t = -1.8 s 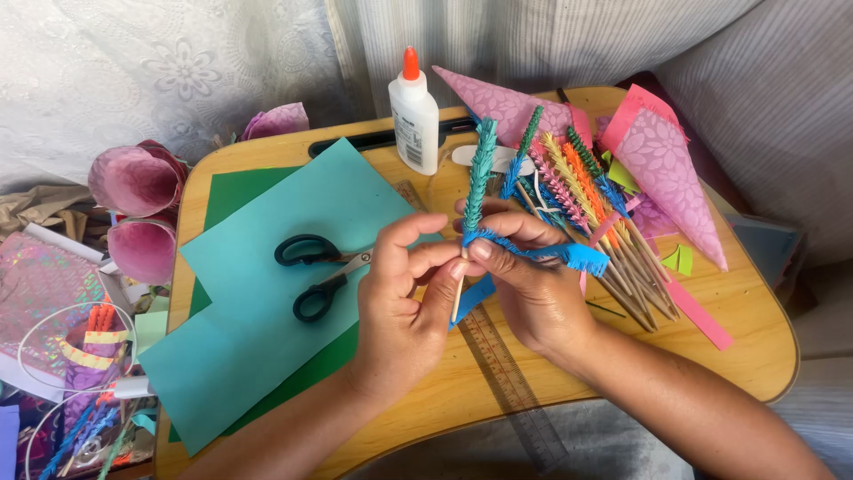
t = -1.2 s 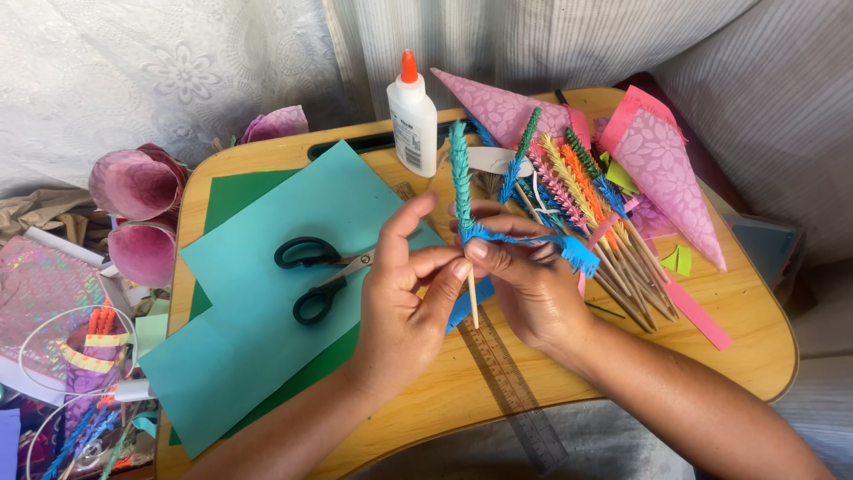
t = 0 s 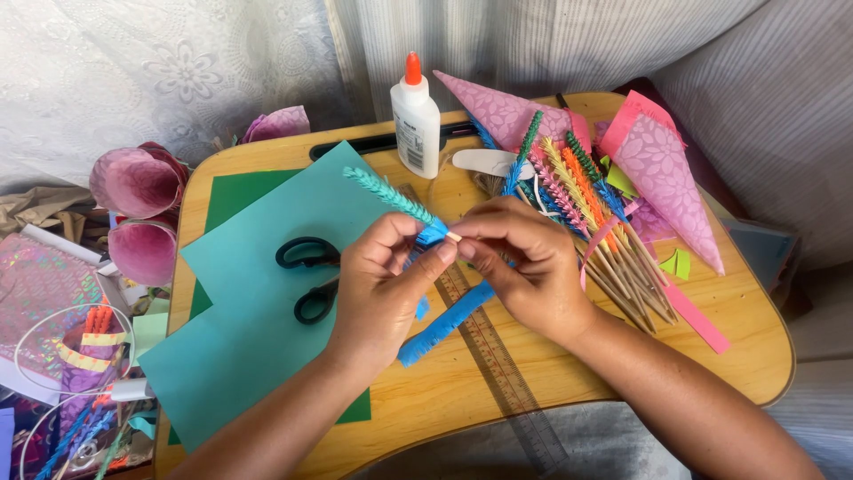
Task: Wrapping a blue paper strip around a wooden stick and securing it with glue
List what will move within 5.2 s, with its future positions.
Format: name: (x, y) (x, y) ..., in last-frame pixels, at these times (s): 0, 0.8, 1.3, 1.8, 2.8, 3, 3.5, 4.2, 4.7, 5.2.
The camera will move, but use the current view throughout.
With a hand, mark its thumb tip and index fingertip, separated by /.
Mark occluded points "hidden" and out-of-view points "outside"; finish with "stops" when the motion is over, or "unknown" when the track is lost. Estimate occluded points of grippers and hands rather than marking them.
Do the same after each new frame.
wooden stick with teal paper fringe: (424, 216) (440, 214) (439, 214) (439, 215) (436, 219) (453, 206) (451, 209) (453, 209) (450, 211) (447, 216)
blue fringed paper strip: (426, 240) (408, 236) (403, 239) (403, 246) (408, 246) (422, 229) (417, 237) (424, 230) (412, 239) (410, 244)
left hand: (451, 246)/(444, 245) (437, 236)/(437, 233) (437, 237)/(435, 234) (426, 239)/(430, 241) (450, 245)/(440, 235) (431, 234)/(420, 212) (419, 207)/(429, 190) (440, 237)/(440, 227) (437, 238)/(442, 233) (439, 240)/(443, 234)
right hand: (467, 238)/(451, 222) (463, 256)/(449, 219) (462, 259)/(450, 221) (457, 263)/(447, 229) (453, 265)/(446, 231) (456, 261)/(452, 224) (461, 257)/(455, 219) (460, 259)/(455, 219) (456, 262)/(452, 226) (454, 264)/(451, 240)

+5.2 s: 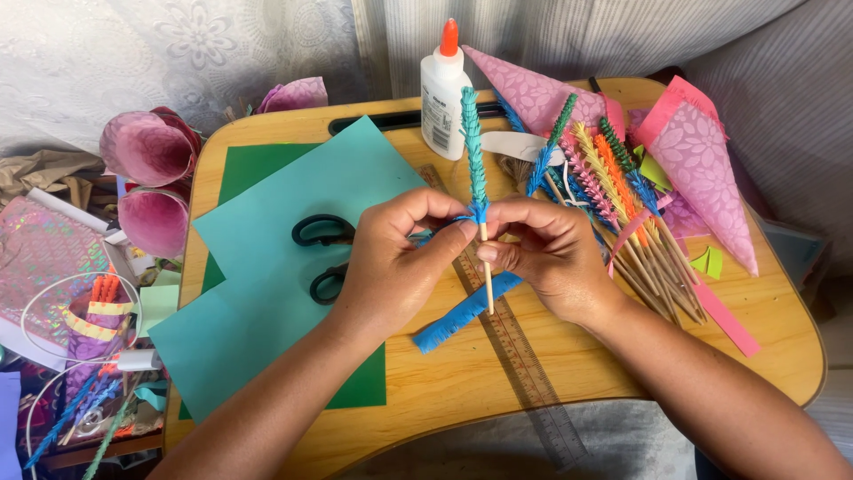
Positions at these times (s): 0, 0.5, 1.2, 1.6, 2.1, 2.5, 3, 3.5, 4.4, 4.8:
wooden stick with teal paper fringe: (478, 200) (509, 174) (541, 152) (550, 155) (547, 156) (548, 156) (550, 154) (544, 154) (546, 163) (544, 164)
blue fringed paper strip: (440, 227) (458, 231) (466, 211) (468, 197) (465, 196) (471, 209) (488, 228) (464, 201) (509, 268) (485, 244)
left hand: (471, 224)/(475, 218) (449, 212)/(475, 210) (504, 270)/(501, 268) (498, 259)/(502, 259) (505, 270)/(512, 267) (509, 275)/(521, 274) (512, 267)/(501, 242) (504, 266)/(500, 266) (489, 258)/(479, 266) (498, 261)/(490, 266)
right hand: (481, 251)/(478, 225) (493, 227)/(495, 203) (515, 214)/(518, 191) (538, 191)/(527, 187) (534, 189)/(524, 186) (537, 191)/(519, 183) (534, 187)/(521, 190) (530, 191)/(515, 190) (521, 198)/(521, 190) (520, 196)/(517, 198)

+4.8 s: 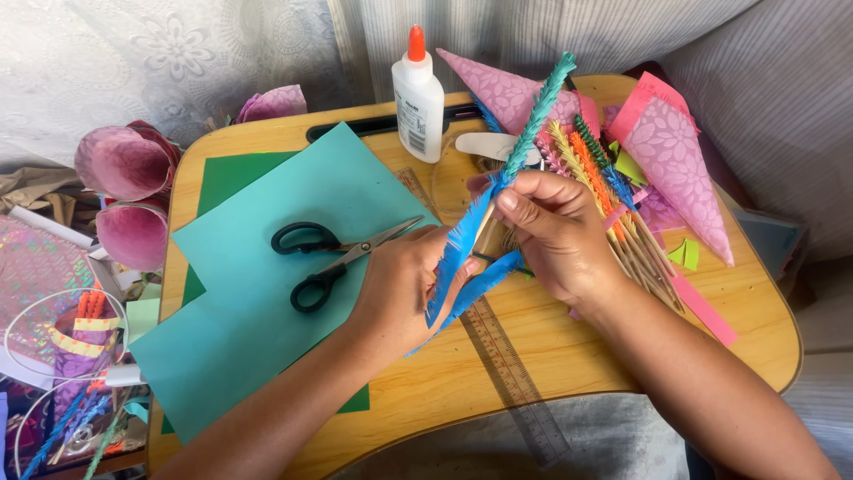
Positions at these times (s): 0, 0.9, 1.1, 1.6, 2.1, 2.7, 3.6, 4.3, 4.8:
blue fringed paper strip: (460, 244) (439, 194) (440, 190) (443, 225) (449, 233) (451, 204) (450, 202) (442, 212) (443, 216)
left hand: (475, 260)/(468, 265) (477, 267)/(483, 271) (479, 267)/(485, 268) (482, 270)/(490, 271) (480, 273)/(493, 263) (481, 270)/(492, 267) stops
right hand: (492, 195)/(490, 197) (500, 198)/(494, 212) (505, 200)/(494, 210) (504, 199)/(486, 196) (509, 204)/(492, 204) (510, 204)/(494, 191) (505, 202)/(498, 192) (497, 198)/(491, 204) (500, 197)/(495, 215)

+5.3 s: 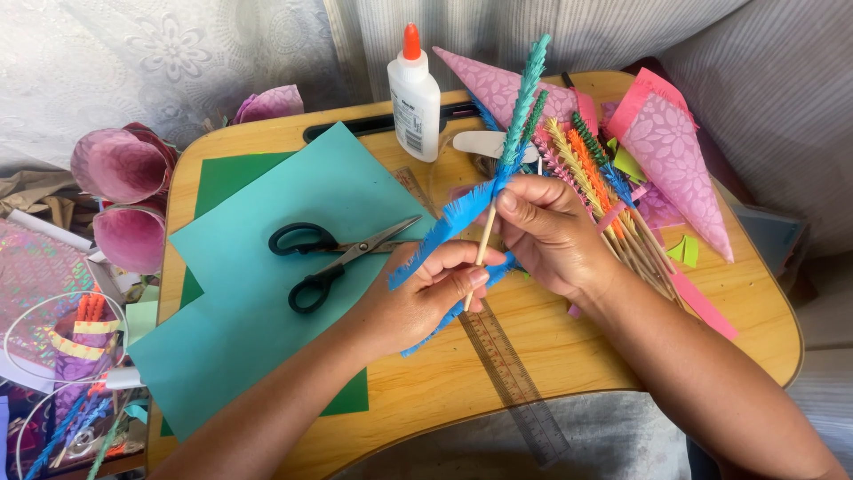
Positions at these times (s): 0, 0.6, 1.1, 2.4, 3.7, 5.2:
blue fringed paper strip: (446, 225) (455, 230) (442, 192) (448, 233) (444, 217) (466, 240)
left hand: (482, 272)/(499, 266) (475, 270)/(490, 251) (477, 261)/(498, 250) (479, 265)/(486, 260) (468, 255)/(490, 259) (483, 273)/(493, 281)
right hand: (497, 191)/(495, 208) (497, 195)/(487, 201) (493, 196)/(485, 193) (486, 200)/(484, 209) (489, 200)/(483, 218) (502, 195)/(481, 208)

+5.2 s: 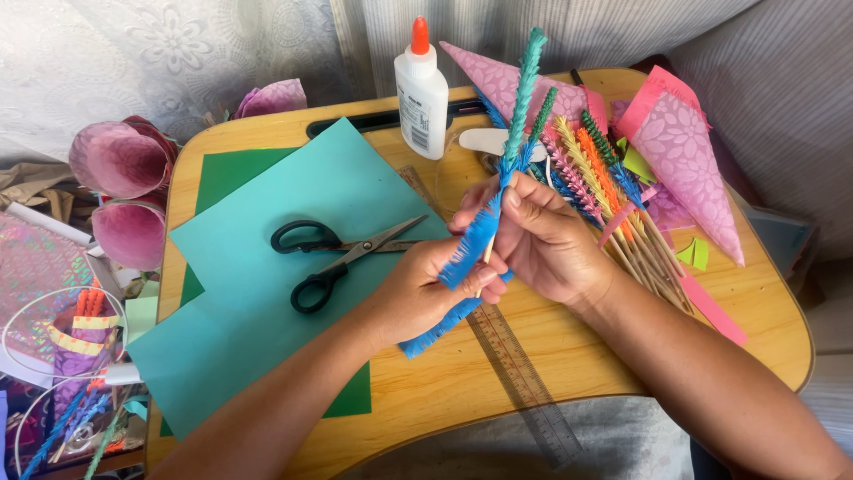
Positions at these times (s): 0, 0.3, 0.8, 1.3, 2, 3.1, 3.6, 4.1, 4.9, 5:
wooden stick with teal paper fringe: (510, 157) (515, 155) (517, 156) (522, 156) (524, 155) (526, 148) stops
blue fringed paper strip: (473, 240) (461, 210) (460, 209) (468, 198) (467, 196) (464, 201) (471, 212) (471, 217) (458, 196) (458, 194)
blue fringed paper strip: (458, 311) (458, 311) (458, 311) (484, 281) (493, 245) stops
left hand: (490, 274)/(500, 283) (493, 275)/(505, 270) (493, 270)/(505, 267) (506, 290)/(475, 196) (483, 258)/(486, 252) (474, 248)/(488, 247) stops
right hand: (511, 195)/(489, 207) (508, 196)/(497, 200) (505, 197)/(503, 203) (509, 187)/(509, 191) (506, 190)/(512, 192) (510, 194)/(498, 186) (510, 196)/(498, 184) (513, 196)/(509, 190) (509, 200)/(500, 192) (510, 200)/(499, 192)

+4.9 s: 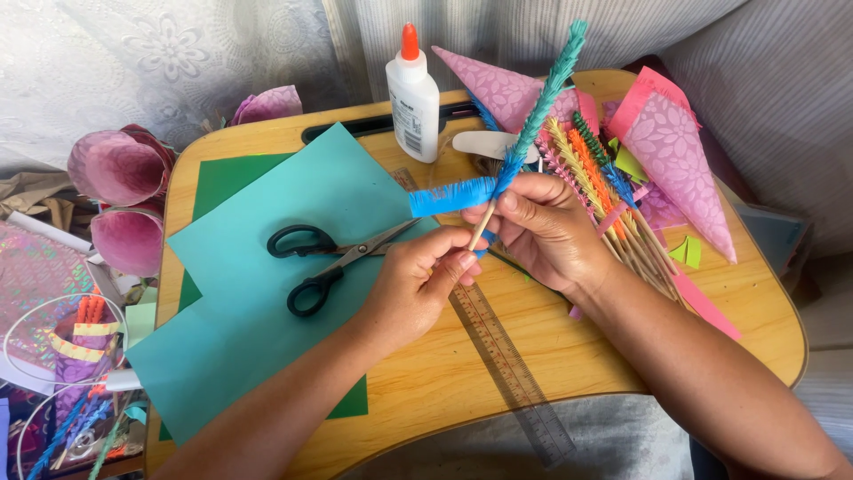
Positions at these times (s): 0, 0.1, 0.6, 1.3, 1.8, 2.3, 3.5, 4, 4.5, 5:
wooden stick with teal paper fringe: (521, 147) (521, 147) (521, 138) (513, 139) (514, 141) (515, 144) (514, 136) (523, 137) (534, 149) (516, 174)
blue fringed paper strip: (450, 197) (451, 195) (451, 193) (450, 211) (469, 220) (463, 220) (476, 218) (456, 190) (465, 203) (453, 193)
left hand: (471, 253)/(484, 250) (470, 253)/(485, 249) (474, 254)/(489, 246) (473, 258)/(487, 249) (475, 262)/(493, 256) (473, 260)/(486, 255) (478, 262)/(496, 265) (470, 255)/(479, 253) (455, 248)/(453, 245) (445, 232)/(435, 230)
right hand: (501, 201)/(492, 193) (502, 201)/(491, 193) (505, 195)/(488, 192) (490, 192)/(479, 204) (499, 204)/(484, 212) (492, 207)/(480, 206) (495, 212)/(484, 200) (495, 201)/(498, 178) (517, 186)/(502, 182) (495, 178)/(495, 206)

